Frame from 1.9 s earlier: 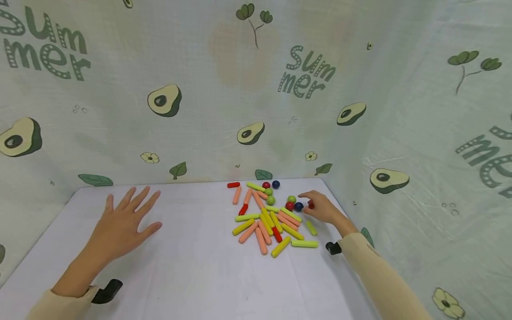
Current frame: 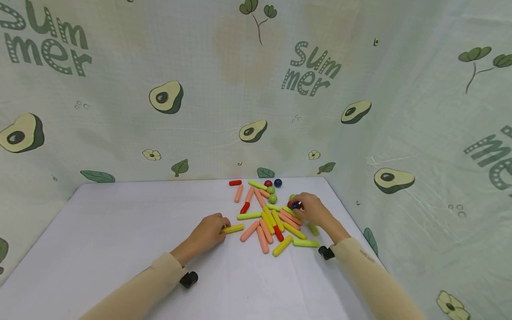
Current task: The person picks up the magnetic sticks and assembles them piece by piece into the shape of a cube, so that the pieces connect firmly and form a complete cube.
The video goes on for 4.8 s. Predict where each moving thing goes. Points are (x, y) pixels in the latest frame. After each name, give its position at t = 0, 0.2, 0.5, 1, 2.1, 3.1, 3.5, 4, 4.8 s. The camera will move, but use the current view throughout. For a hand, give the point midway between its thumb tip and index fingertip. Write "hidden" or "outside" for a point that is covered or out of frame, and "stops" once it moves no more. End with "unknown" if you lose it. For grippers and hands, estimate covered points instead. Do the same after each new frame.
long yellow magnetic stick: (231, 229) (228, 231) (221, 233) (217, 234) (214, 238) (216, 253) stops
dark blue magnetic ball: (295, 205) (286, 209) (268, 215) (241, 227) (232, 233) (223, 232) (222, 233) (214, 232) (213, 233)
left hand: (227, 235) (223, 238) (216, 239) (211, 240) (208, 245) (214, 236) (219, 236) (213, 236) (212, 237)
right hand: (293, 210) (283, 212) (266, 219) (237, 230) (229, 236) (224, 235) (225, 235) (258, 235) (251, 237)

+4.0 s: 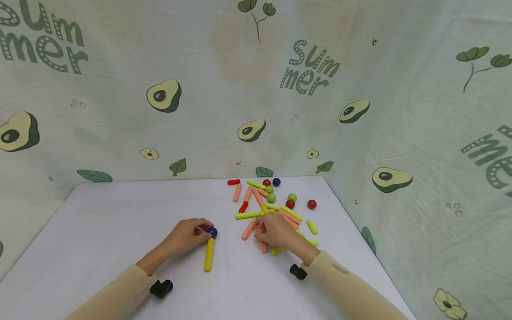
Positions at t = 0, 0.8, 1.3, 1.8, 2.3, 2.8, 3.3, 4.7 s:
long yellow magnetic stick: (210, 254) (211, 254) (210, 255) (211, 255) (203, 256) (200, 256) stops
dark blue magnetic ball: (213, 232) (212, 233) (211, 232) (209, 232) (203, 231) (201, 231) stops
long pink magnetic stick: (263, 244) (254, 234) (229, 229) (224, 231) (220, 232) stops
red magnetic ball: (290, 204) (290, 204) (290, 204) (290, 204) (290, 204) (290, 204) (291, 203) (239, 222)
right hand: (256, 235) (250, 236) (228, 232) (225, 233) (219, 234) (260, 209) (290, 206) (237, 225)

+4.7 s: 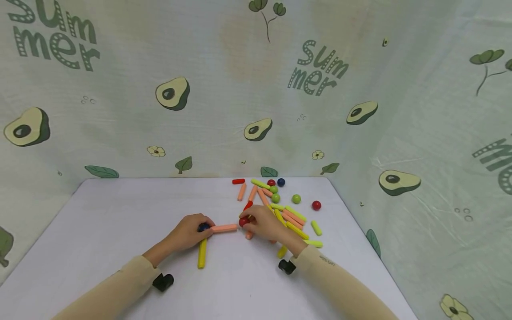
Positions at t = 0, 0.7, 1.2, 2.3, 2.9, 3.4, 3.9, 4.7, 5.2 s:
long yellow magnetic stick: (202, 252) (202, 253) (208, 256) (234, 262) (234, 267) stops
dark blue magnetic ball: (203, 228) (202, 228) (200, 232) (214, 253) (212, 263) (211, 267) stops
long pink magnetic stick: (223, 228) (223, 227) (220, 228) (222, 234) (215, 242) (213, 245) stops
red magnetic ball: (244, 221) (240, 224) (235, 219) (227, 217) (219, 223) (217, 226) stops
long pink magnetic stick: (250, 236) (250, 236) (250, 236) (250, 236) hidden hidden (254, 231) (235, 226) (231, 228)
left hand: (213, 233) (212, 233) (210, 237) (216, 246) (213, 225) (214, 228) stops
right hand: (241, 224) (239, 226) (235, 221) (227, 219) (219, 225) (227, 224) (254, 228) (238, 228) (233, 229)

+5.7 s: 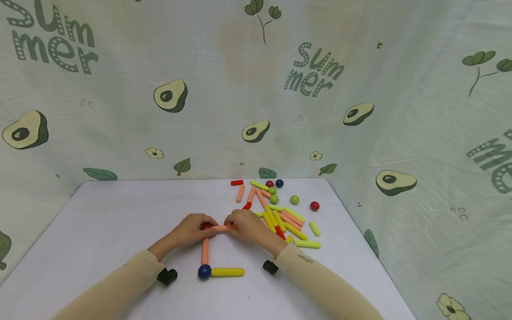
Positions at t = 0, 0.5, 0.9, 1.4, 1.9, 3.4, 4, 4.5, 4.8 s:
long yellow magnetic stick: (227, 272) (227, 271) (227, 271) (227, 271) (227, 271) (220, 267) (220, 265) stops
dark blue magnetic ball: (204, 272) (204, 270) (204, 270) (204, 270) (204, 270) (197, 265) (201, 262) stops
long pink magnetic stick: (205, 249) (204, 248) (204, 248) (204, 248) (205, 248) (200, 244) (197, 231) stops
green magnetic ball: (274, 199) (274, 199) (274, 199) (276, 200) (276, 199) (238, 224) stops
left hand: (217, 233) (216, 232) (216, 232) (215, 232) (215, 231) (212, 225) (219, 268) stops
right hand: (225, 230) (263, 203) (272, 199) (274, 202) (273, 202) (235, 226) (232, 224) (237, 219) (269, 201)

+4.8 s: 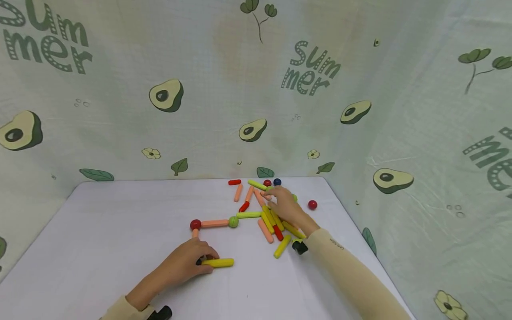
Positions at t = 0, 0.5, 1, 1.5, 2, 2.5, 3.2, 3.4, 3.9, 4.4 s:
green magnetic ball: (294, 198) (294, 198) (272, 216) (248, 249) (241, 258) stops
long yellow magnetic stick: (282, 246) (282, 246) (282, 246) (282, 246) (282, 246) (282, 246) (284, 247) (281, 248) (259, 237) (246, 237)
right hand: (267, 201) (293, 200) (270, 218) (246, 253) (239, 263) (250, 256) (282, 249) (280, 253) (258, 241) (244, 237)

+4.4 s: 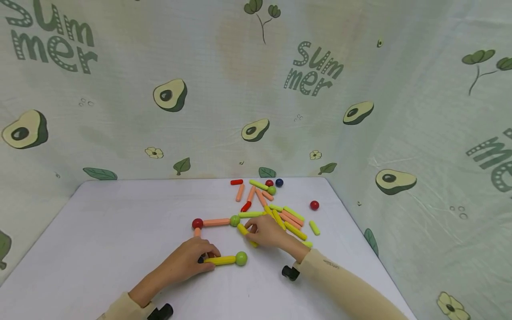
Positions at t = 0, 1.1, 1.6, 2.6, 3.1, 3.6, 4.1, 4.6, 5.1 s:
long yellow magnetic stick: (247, 236) (239, 238) (236, 238) (237, 237) (237, 237) (237, 237) (237, 237) (237, 237) hidden
short red magnetic stick: (280, 231) (280, 231) (280, 231) (280, 231) (280, 231) (280, 231) (279, 230) (281, 229) (218, 228)
left hand: (217, 268) (216, 267) (216, 264) (195, 225) stops
right hand: (246, 236) (236, 238) (234, 237) (260, 229) (294, 231) (289, 235) (275, 233) (277, 232) (217, 231)

